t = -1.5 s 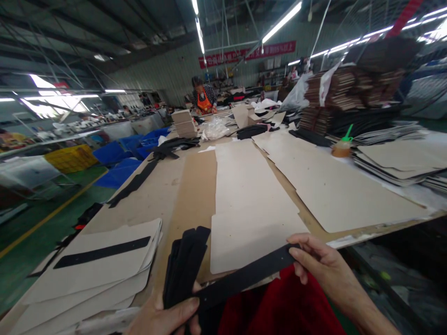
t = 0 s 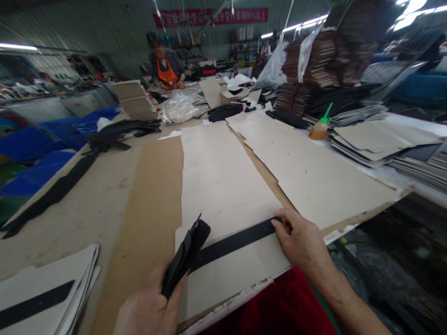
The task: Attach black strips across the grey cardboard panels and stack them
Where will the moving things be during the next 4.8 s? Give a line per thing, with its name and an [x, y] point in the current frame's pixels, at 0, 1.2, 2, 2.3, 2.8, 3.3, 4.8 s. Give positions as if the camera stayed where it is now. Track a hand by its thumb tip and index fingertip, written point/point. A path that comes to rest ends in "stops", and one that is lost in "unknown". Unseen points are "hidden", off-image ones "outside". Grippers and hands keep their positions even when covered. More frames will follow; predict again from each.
bunch of black strips: [183, 259] [187, 253] [192, 305] [183, 262] [187, 252] [188, 249] hidden
left hand: [174, 275]/[179, 265] [179, 262]/[179, 260] outside/[182, 314] [169, 283]/[177, 280] [178, 266]/[180, 266] [179, 264]/[180, 265] unknown

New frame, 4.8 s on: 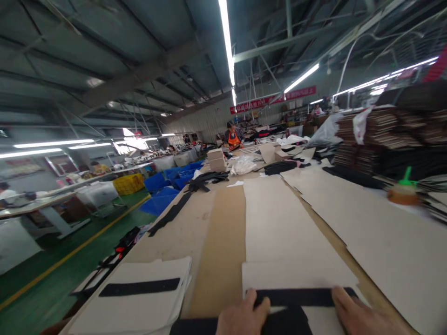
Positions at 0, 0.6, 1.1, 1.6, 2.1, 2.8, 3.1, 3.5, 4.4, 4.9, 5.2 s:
bunch of black strips: hidden [252, 315] [223, 331] [47, 293] [244, 271] [243, 308] outside outside outside [227, 303] [228, 301]
black strip: hidden [291, 291] [315, 326] [152, 280] [145, 291] stops
grey cardboard panel: [304, 298] [296, 308] outside [146, 293] [140, 300] stops
black strip: hidden hidden hidden hidden hidden hidden hidden hidden outside [277, 308] [276, 305]
grey cardboard panel: [288, 242] [288, 242] [288, 242] [288, 242] [290, 256] [280, 316] stops

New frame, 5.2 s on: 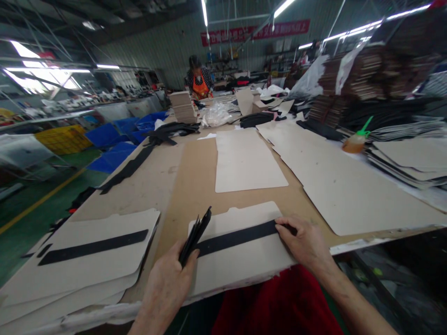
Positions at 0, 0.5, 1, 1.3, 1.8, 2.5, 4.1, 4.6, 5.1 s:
bunch of black strips: [193, 241] [195, 239] [191, 265] [195, 244] [197, 239] [199, 236] [13, 317] [165, 219] [214, 188]
black strip: [237, 237] [237, 238] [243, 244] [245, 239] [246, 238] [246, 237] [147, 218] [112, 238] [112, 238]
grey cardboard panel: [239, 248] [239, 248] [239, 248] [239, 248] [239, 248] [239, 248] [147, 227] [107, 247] [107, 247]
left hand: [192, 248]/[191, 242] [193, 248]/[193, 242] [190, 267]/[195, 269] [190, 257]/[193, 253] [192, 252]/[193, 248] [192, 252]/[194, 246] outside/[4, 280] unknown
right hand: [280, 226]/[275, 225] [279, 226]/[274, 224] [277, 227]/[274, 227] [278, 228]/[276, 228] [277, 228]/[275, 228] [277, 229]/[275, 227] [199, 237]/[174, 225] [234, 203]/[231, 187] [267, 185]/[267, 185]

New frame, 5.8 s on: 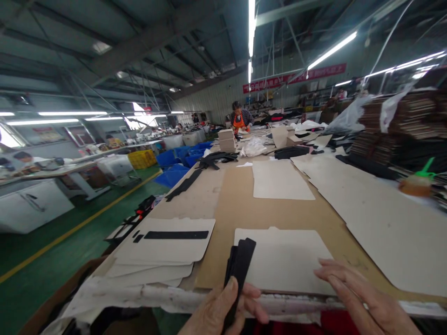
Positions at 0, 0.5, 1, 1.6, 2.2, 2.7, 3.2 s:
bunch of black strips: [237, 274] [263, 275] [276, 266] [233, 261] [242, 250] stops
black strip: hidden hidden hidden [289, 268] [283, 251] stops
left hand: [239, 280]/[255, 289] [261, 266]/[289, 334] [279, 268]/[299, 321] [245, 271]/[243, 275] [240, 251]/[240, 250] stops
right hand: [332, 288]/[316, 275] [284, 277]/[273, 264] [294, 267]/[285, 254] [335, 260]/[335, 254] [320, 247]/[320, 252] [320, 247]/[318, 248] [320, 247]/[318, 248]

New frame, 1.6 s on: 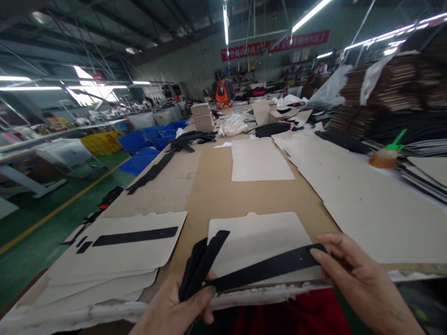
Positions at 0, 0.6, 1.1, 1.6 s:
bunch of black strips: [200, 269] [216, 247] stops
black strip: [267, 268] [261, 242] stops
left hand: [214, 282]/[214, 282] [213, 250]/[214, 246] stops
right hand: [316, 252]/[315, 243] [299, 234]/[299, 238] [299, 232]/[297, 233] [299, 233]/[296, 233]

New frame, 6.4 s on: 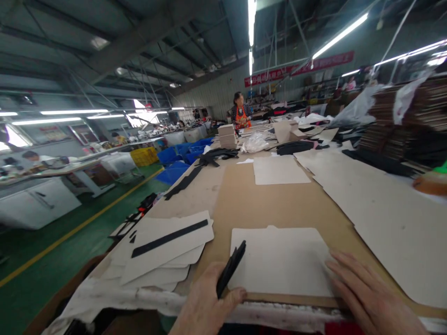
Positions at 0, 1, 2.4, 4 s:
bunch of black strips: [229, 271] [259, 289] [258, 284] [225, 270]
left hand: [240, 285]/[236, 270] [254, 265]/outside [258, 302]/[257, 303] [235, 282]/[234, 315]
right hand: [336, 287]/[322, 277] [279, 289]/[266, 271] [313, 273]/[319, 286] unknown

